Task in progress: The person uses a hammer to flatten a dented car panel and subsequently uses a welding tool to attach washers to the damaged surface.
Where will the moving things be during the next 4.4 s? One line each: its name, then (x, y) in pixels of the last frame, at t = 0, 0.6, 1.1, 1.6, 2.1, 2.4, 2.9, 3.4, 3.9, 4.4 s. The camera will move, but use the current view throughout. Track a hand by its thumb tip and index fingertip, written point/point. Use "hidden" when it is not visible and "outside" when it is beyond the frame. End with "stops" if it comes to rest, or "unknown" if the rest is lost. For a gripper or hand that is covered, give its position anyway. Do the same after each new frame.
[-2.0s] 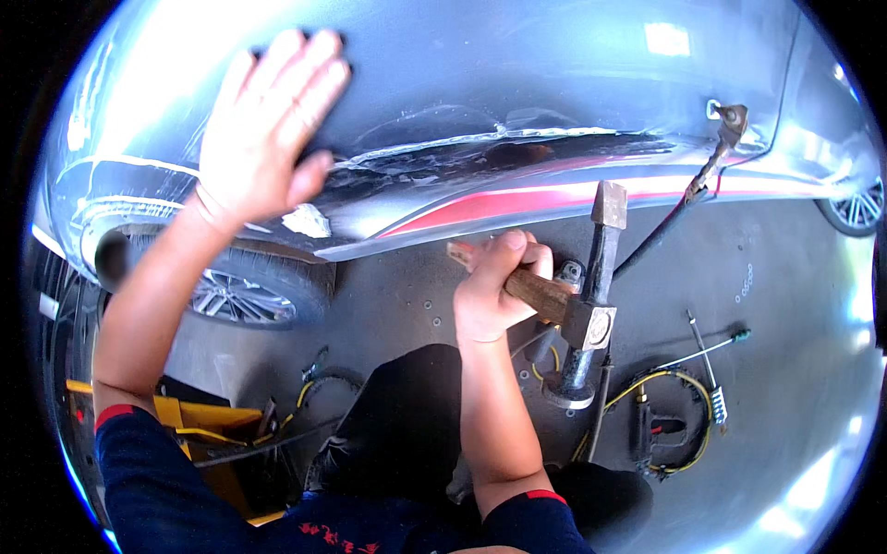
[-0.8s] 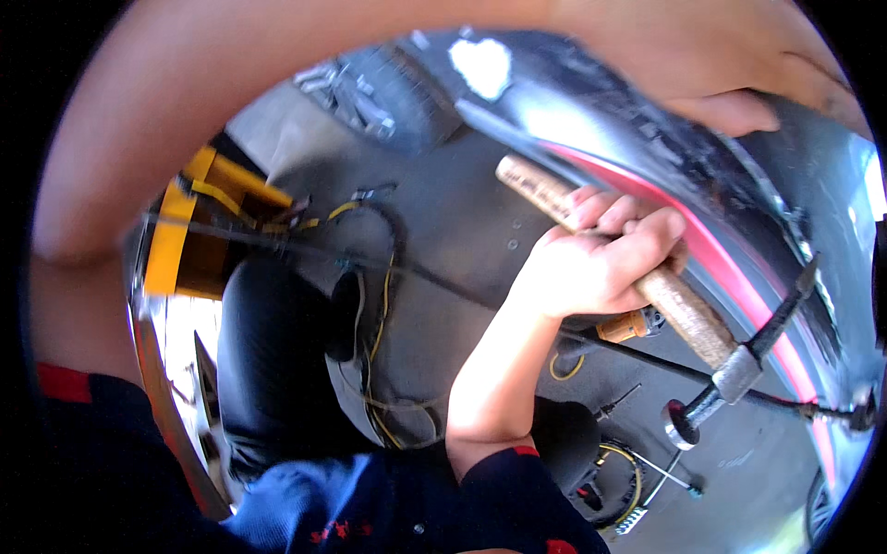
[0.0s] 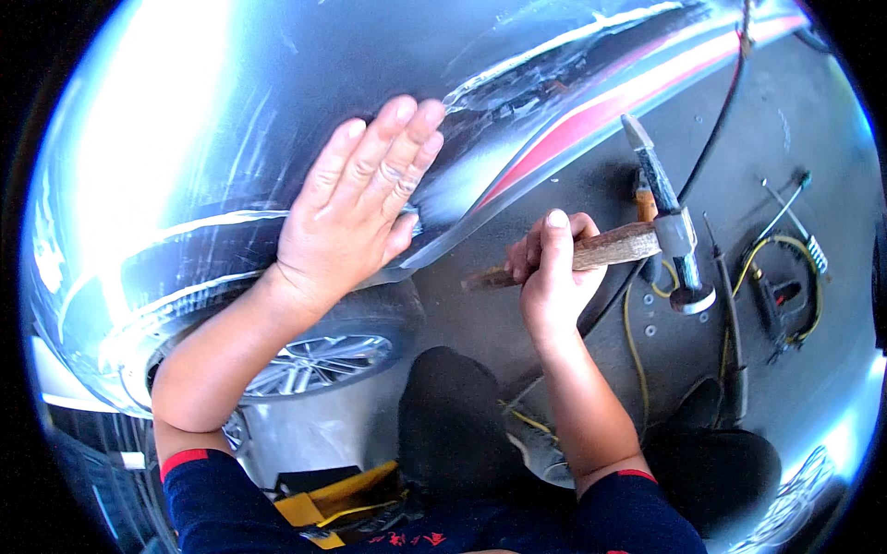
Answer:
wooden-handled body hammer: (617, 245) (597, 277) (606, 264) (646, 258) (648, 244) (635, 247) (557, 210) (528, 195) (541, 180) (568, 172)
left hand: (410, 213)/(439, 126) (419, 120)/(453, 12) (446, 186)/(499, 108) (580, 95)/(629, 46) (433, 213)/(485, 143) (424, 223)/(476, 158) (353, 155)/(417, 51) (348, 139)/(414, 30) stops
right hand: (561, 208)/(558, 243) (536, 256)/(533, 283) (551, 250)/(550, 272) (599, 234)/(593, 259) (603, 222)/(594, 247) (589, 229)/(584, 252) (510, 205)/(501, 229) (482, 191)/(476, 207) (492, 173)/(478, 197) (521, 161)/(507, 186)

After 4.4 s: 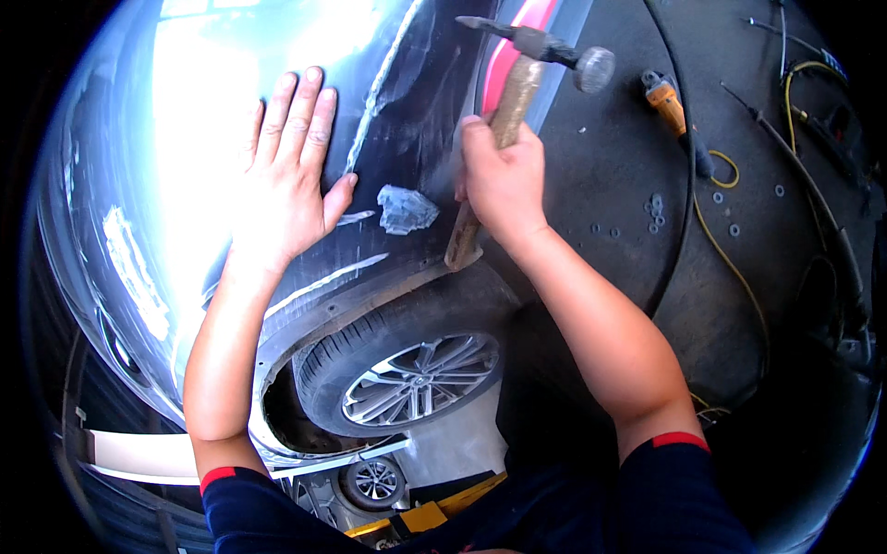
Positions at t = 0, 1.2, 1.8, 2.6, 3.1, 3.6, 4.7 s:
wooden-handled body hammer: (514, 101) (537, 53) (541, 38) (516, 17) (513, 13) (521, 8) (542, 2)
right hand: (471, 115)/(473, 139) (477, 66)/(477, 93) (486, 48)/(483, 78) (478, 32)/(479, 58) (472, 39)/(472, 61) (481, 30)/(479, 54) (477, 17)/(481, 42)

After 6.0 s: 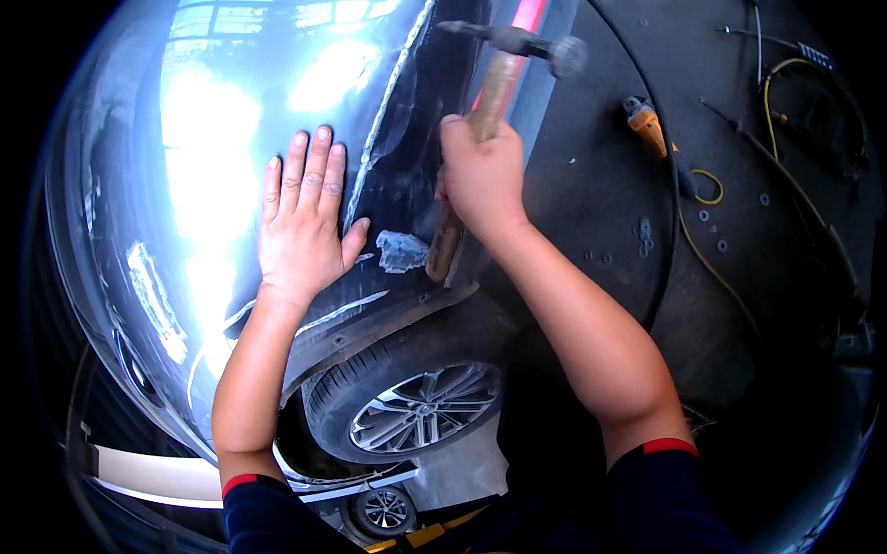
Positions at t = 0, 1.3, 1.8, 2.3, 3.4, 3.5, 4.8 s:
wooden-handled body hammer: (496, 94) (491, 60) (646, 110) (631, 117) (610, 124) (607, 126) (523, 62)
right hand: (453, 114)/(455, 140) (459, 80)/(463, 103) (599, 106)/(599, 125) (579, 115)/(581, 137) (558, 121)/(561, 143) (554, 124)/(558, 146) (473, 86)/(474, 106)

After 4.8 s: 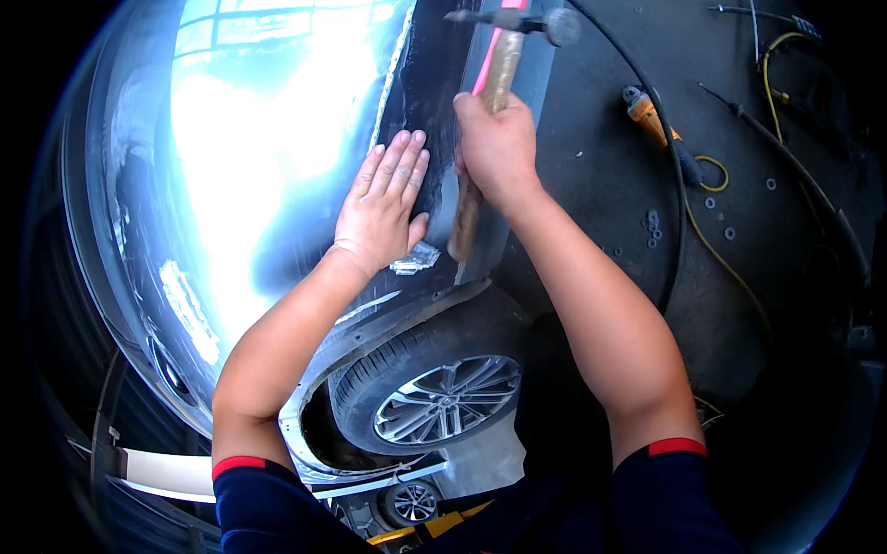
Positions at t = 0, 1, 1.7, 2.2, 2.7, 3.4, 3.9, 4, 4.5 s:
wooden-handled body hammer: (500, 72) (500, 50) (574, 84) (607, 106) (627, 128) (515, 174) (482, 210) (486, 219) (492, 213)
right hand: (456, 100)/(458, 119) (452, 78)/(456, 96) (530, 94)/(533, 112) (565, 112)/(567, 128) (581, 133)/(582, 148) (478, 188)/(487, 204) (452, 228)/(459, 243) (451, 236)/(460, 251) (455, 224)/(471, 238)

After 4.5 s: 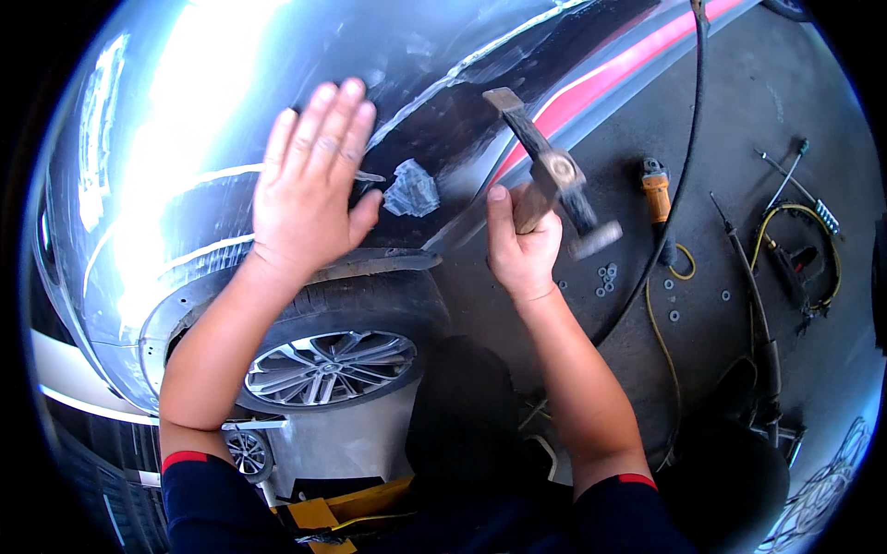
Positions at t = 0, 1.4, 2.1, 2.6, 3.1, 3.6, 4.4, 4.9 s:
wooden-handled body hammer: (538, 198) (514, 182) (530, 213) (520, 199) (505, 184) (551, 184) (579, 205) (536, 179)
left hand: (371, 194)/(372, 103) (382, 171)/(388, 79) stops
right hand: (490, 187)/(495, 210) (480, 179)/(485, 175) (475, 191)/(484, 179) (469, 192)/(479, 182) (473, 187)/(484, 174) (511, 180)/(507, 202) (534, 194)/(532, 222) (492, 177)/(484, 199)

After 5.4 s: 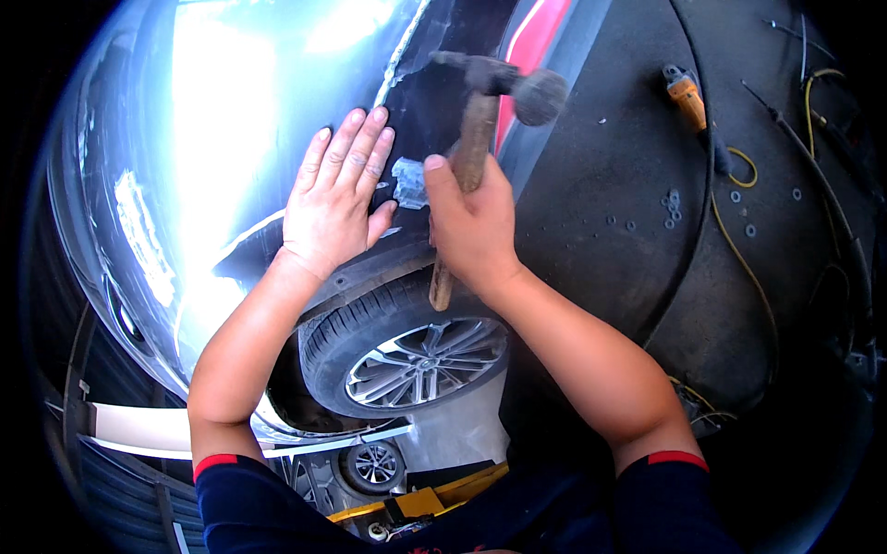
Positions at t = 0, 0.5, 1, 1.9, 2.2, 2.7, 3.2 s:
wooden-handled body hammer: (475, 136) (496, 127) (514, 122) (537, 82) (559, 98) (641, 208) (649, 203)
right hand: (429, 166)/(431, 174) (445, 151)/(445, 160) (456, 136)/(460, 155) (478, 96)/(480, 120) (519, 119)/(530, 128) (632, 232)/(647, 224) (653, 231)/(663, 221)

